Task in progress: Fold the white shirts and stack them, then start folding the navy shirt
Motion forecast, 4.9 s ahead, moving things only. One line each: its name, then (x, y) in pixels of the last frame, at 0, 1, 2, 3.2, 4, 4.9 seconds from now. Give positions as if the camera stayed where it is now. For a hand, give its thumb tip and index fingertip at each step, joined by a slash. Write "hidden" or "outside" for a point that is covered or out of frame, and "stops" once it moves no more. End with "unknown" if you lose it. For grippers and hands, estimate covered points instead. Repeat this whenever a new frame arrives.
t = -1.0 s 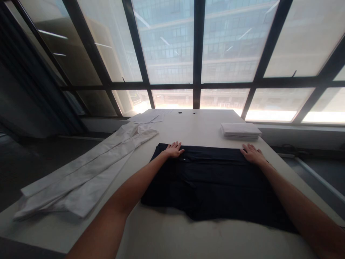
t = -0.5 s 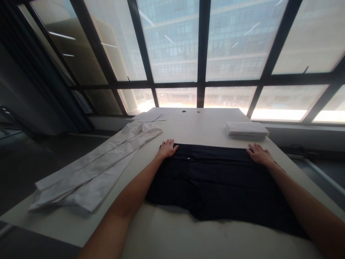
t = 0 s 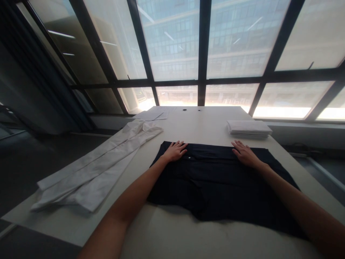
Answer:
right hand: (234, 149)/(232, 143) (252, 148)/(255, 145) (241, 149)/(243, 145) (243, 149)/(245, 146) (224, 156)/(222, 148) (240, 151)/(241, 145)

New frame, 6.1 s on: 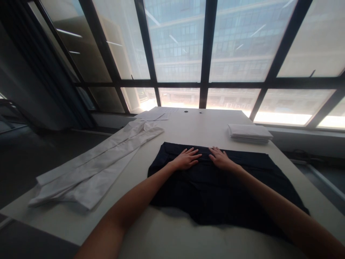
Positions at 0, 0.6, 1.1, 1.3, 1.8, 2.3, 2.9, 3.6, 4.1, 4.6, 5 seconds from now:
navy shirt: (221, 182) (221, 182) (221, 182) (221, 182) (221, 182) (221, 182) (221, 184) (219, 169) (217, 168) stops

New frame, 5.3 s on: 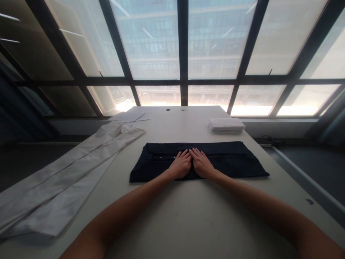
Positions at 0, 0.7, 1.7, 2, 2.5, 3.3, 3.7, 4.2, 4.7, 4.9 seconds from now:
right hand: (194, 160)/(190, 150) (240, 151)/(240, 146) (237, 159)/(241, 150) (243, 157)/(245, 148) (194, 159)/(192, 151) (197, 161)/(195, 153) (198, 161)/(196, 153) unknown

